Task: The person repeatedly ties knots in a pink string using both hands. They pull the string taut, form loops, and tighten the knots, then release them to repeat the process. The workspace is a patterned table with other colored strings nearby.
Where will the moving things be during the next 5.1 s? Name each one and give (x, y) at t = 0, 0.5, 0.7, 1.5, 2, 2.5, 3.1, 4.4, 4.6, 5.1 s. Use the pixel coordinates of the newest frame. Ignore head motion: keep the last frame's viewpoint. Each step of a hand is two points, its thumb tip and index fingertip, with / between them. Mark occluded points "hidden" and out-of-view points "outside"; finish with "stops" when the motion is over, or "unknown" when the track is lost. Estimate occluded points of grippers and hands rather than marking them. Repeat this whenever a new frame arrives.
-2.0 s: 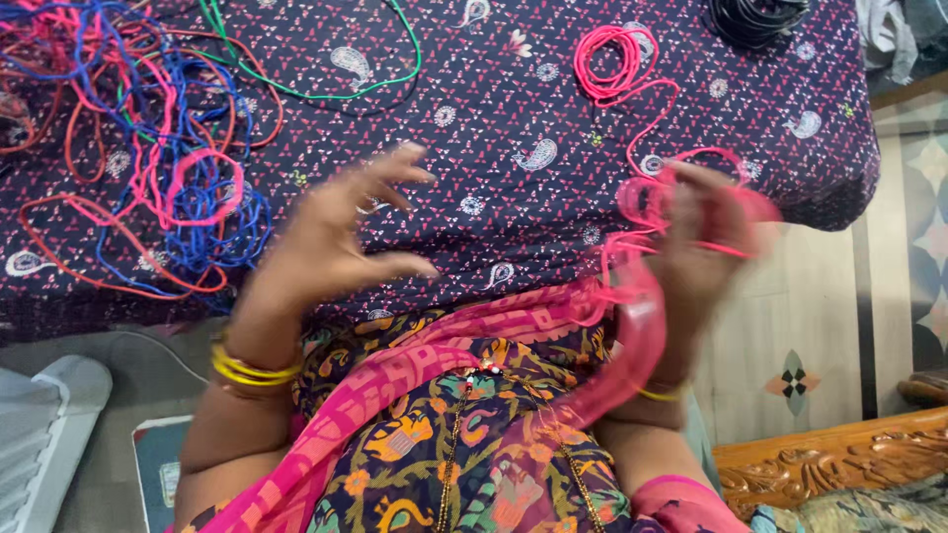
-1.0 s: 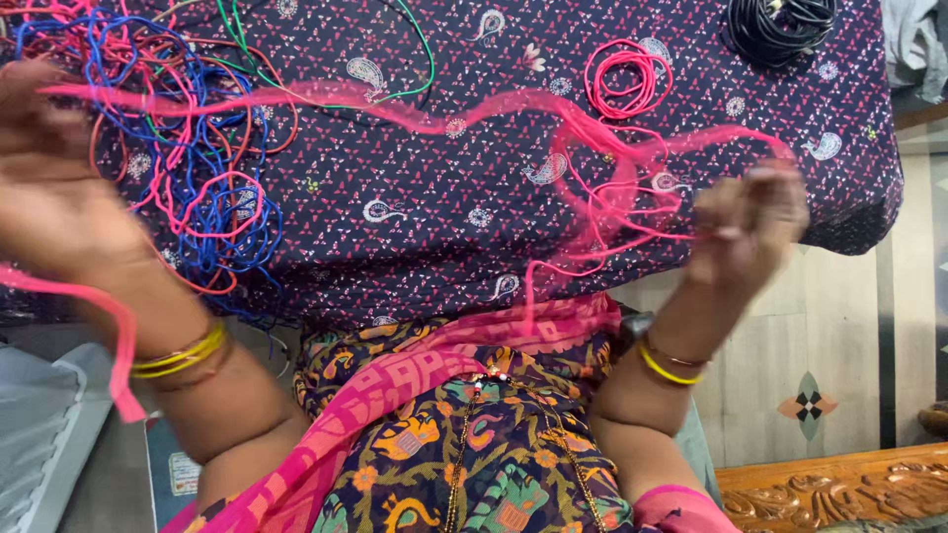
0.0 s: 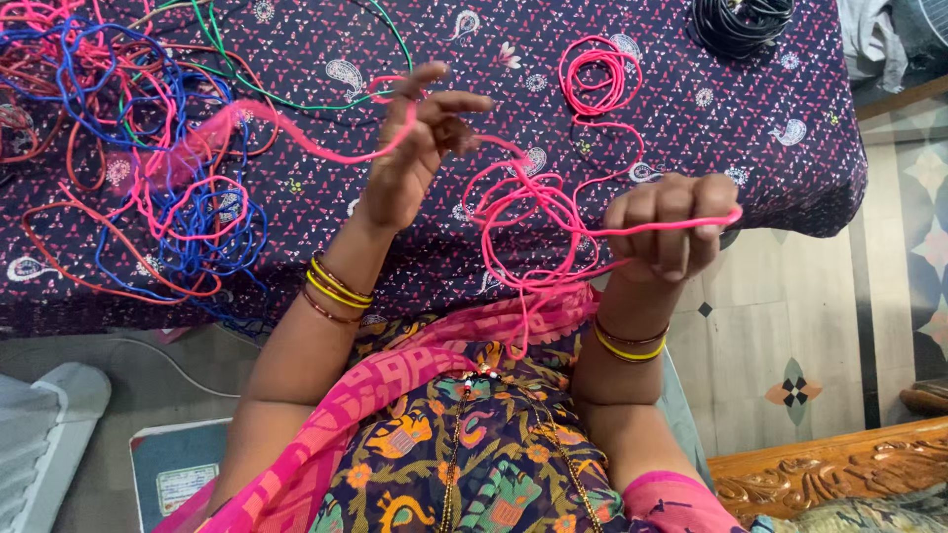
long pink string: (533, 207) (605, 202) (605, 188) (621, 219) (570, 156) (514, 189) (512, 205) (529, 150) (509, 133) (365, 123)
left hand: (422, 132)/(461, 82) (480, 250)/(491, 271) (485, 223)/(497, 212) (53, 99)/(78, 88) unknown
right hand: (717, 211)/(703, 232) (850, 182)/(857, 172) (846, 177)/(859, 171) (927, 237)/outside (875, 149)/(867, 140) (805, 130)/(771, 130) (780, 116)/(741, 110) (923, 218)/(890, 194) (892, 173)/(860, 176) (468, 170)/(463, 151)

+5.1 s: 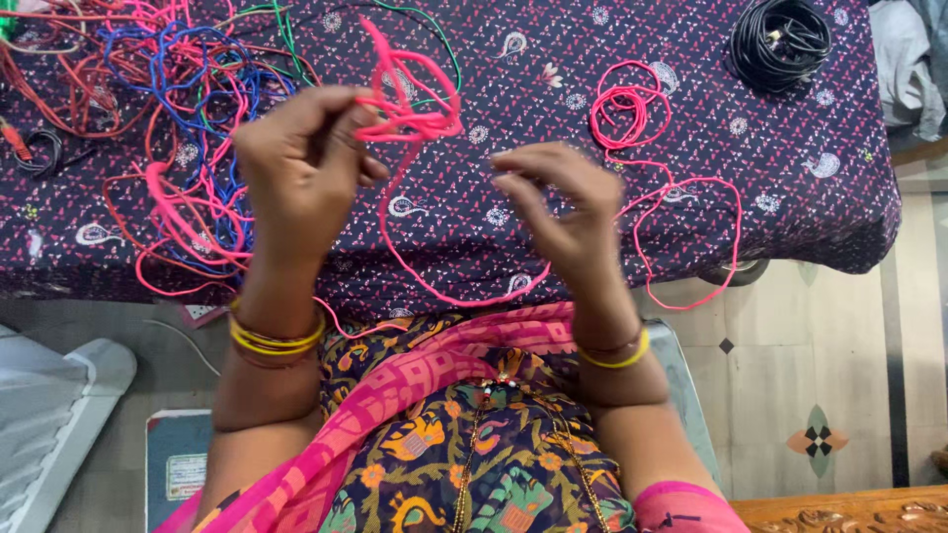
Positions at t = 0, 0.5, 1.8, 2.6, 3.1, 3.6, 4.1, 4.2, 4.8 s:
long pink string: (422, 126) (478, 125) (497, 166) (498, 185) (531, 161) (516, 163) (485, 169) (491, 188) (560, 282)
left hand: (360, 100)/(369, 91) (334, 104)/(348, 94) (469, 158)/(469, 141) (472, 204)/(460, 196) (362, 171)/(383, 180) (376, 231)/(402, 224) (400, 198)/(457, 218) (402, 201)/(466, 230) (442, 156)/(436, 149)
right hand: (511, 177)/(508, 158) (559, 138)/(559, 146) (571, 157)/(582, 129) (514, 176)/(523, 168) (573, 153)/(572, 146) (572, 145)/(573, 139) (495, 150)/(495, 113) (491, 145)/(483, 130) (730, 194)/(721, 163)

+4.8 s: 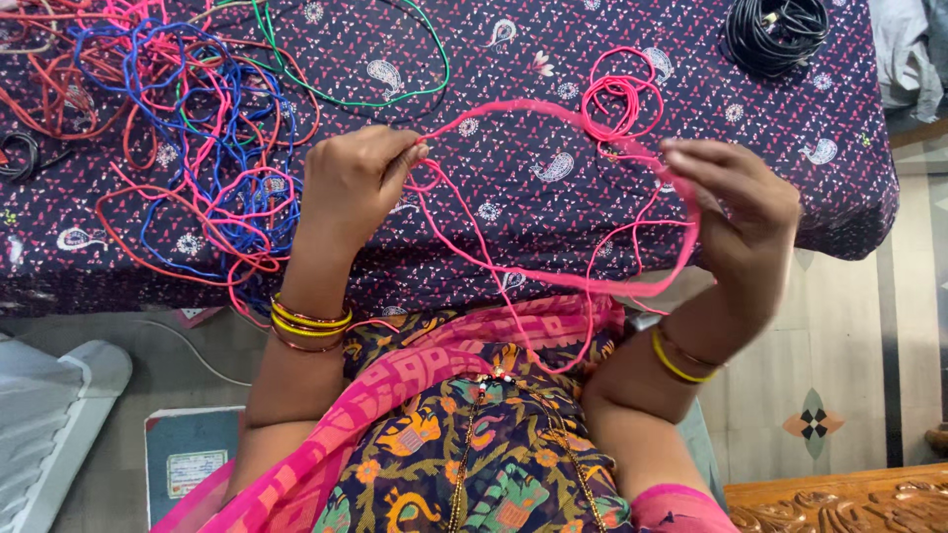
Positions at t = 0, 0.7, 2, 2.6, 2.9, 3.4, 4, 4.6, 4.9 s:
long pink string: (548, 277) (543, 185) (547, 208) (535, 192) (464, 230) (491, 175) (486, 190) (487, 191) (477, 200)
left hand: (424, 150)/(417, 143) (411, 175)/(405, 168) (398, 174)/(389, 170) (424, 196)/(415, 179) (382, 139)/(367, 142) (434, 147)/(421, 149) (347, 154)/(387, 178) (427, 224)/(441, 210) (447, 179)/(434, 158)
right hand: (719, 182)/(708, 150) (862, 165)/(852, 159) (910, 281)/(931, 271) (584, 211)/(583, 179) (633, 343)/(620, 279) (479, 179)/(490, 136) (490, 169)/(492, 163) (493, 169)/(496, 166) (469, 194)/(476, 184)

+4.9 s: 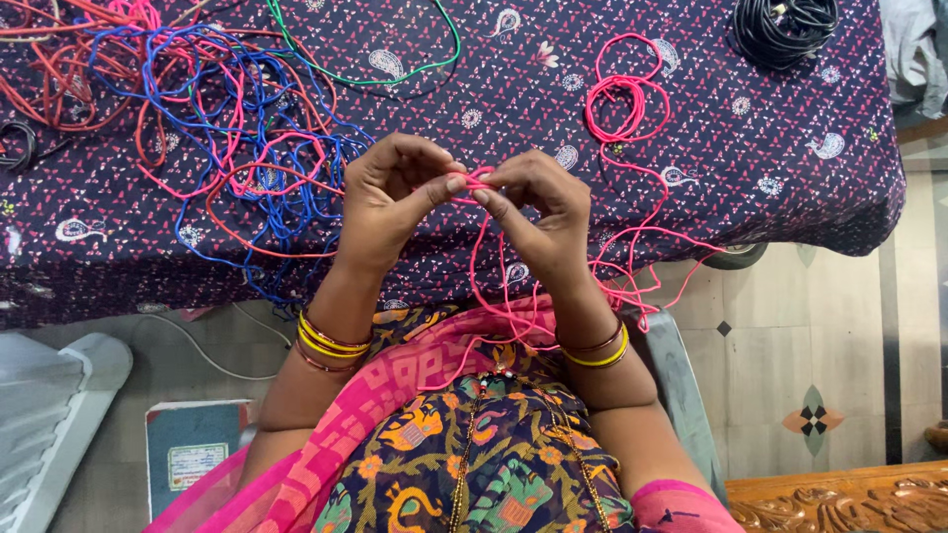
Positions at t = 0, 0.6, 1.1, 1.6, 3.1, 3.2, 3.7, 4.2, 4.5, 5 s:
long pink string: (489, 200) (481, 193) (496, 182) (524, 167) (483, 197) (478, 201) (480, 194) (491, 197) (492, 200) (501, 194)
left hand: (459, 178)/(447, 157) (475, 196)/(476, 176) (451, 182)/(437, 172) (412, 182)/(394, 178) (454, 183)/(460, 200) (448, 176)/(457, 200) (473, 202)/(472, 189) (462, 181)/(460, 166) (469, 195)/(468, 188) (472, 195)/(462, 190)
right hand: (481, 194)/(489, 184) (505, 177)/(506, 174) (520, 177)/(523, 174) (568, 154)/(570, 152) (491, 197)/(496, 184) (474, 222)/(486, 193) (506, 187)/(497, 177) (523, 192)/(521, 178) (490, 204)/(486, 182) (543, 158)/(526, 158)

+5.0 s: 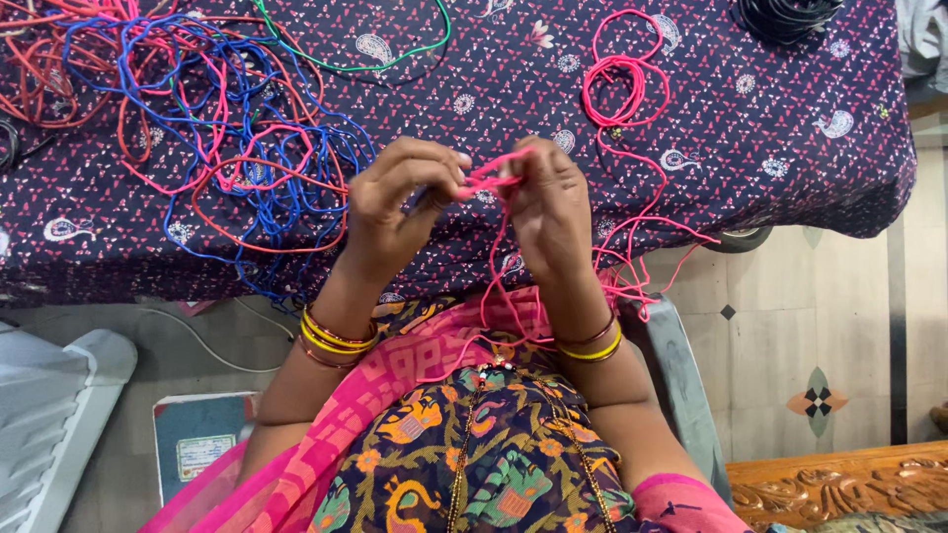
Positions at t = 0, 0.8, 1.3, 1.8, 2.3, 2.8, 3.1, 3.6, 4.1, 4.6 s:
long pink string: (496, 185) (501, 191) (605, 170) (579, 226) (576, 259) (582, 265) (626, 269) (641, 260) (615, 267) (615, 251)
left hand: (466, 186)/(454, 182) (475, 181)/(469, 173) (514, 155)/(499, 160) (506, 195)/(524, 229) (546, 218)/(548, 209) (546, 236)/(546, 228) (554, 249)/(542, 239) (604, 238)/(599, 227) (581, 231)/(582, 221) (581, 228)/(582, 218)
right hand: (540, 147)/(522, 147) (517, 171)/(507, 130) (770, 119)/(738, 125) (661, 137)/(634, 124) (623, 183)/(617, 169) (627, 212)/(609, 188) (875, 146)/(840, 144) (724, 203)/(725, 196) (660, 236)/(661, 206) (709, 241)/(775, 171)

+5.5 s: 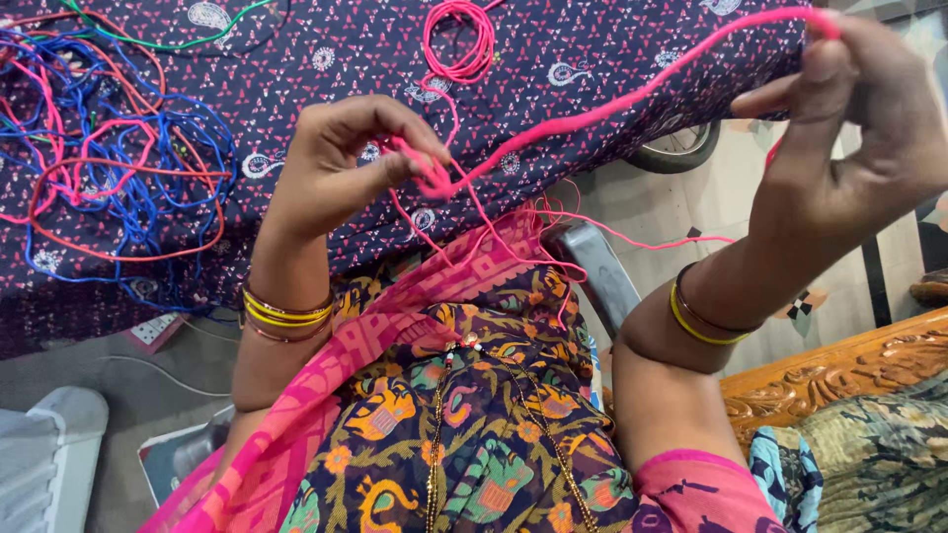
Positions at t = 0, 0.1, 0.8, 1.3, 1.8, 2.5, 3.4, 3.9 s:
long pink string: (474, 178) (471, 203) (437, 192) (410, 201) (393, 220) (407, 169) (415, 177) (441, 134)
left hand: (422, 161)/(425, 152) (432, 149)/(436, 133) (281, 68)/(351, 77) (343, 206)/(343, 170) (363, 399)/(390, 415) (550, 344)/(541, 339) (344, 123)/(352, 127) (344, 66)/(356, 57)
right hand: (820, 61)/(807, 41) (726, 106)/(722, 103) (636, 232)/(625, 208) (483, 105)/(463, 63) (474, 105)/(475, 82) (484, 91)/(482, 62) outside (466, 93)/(455, 84)

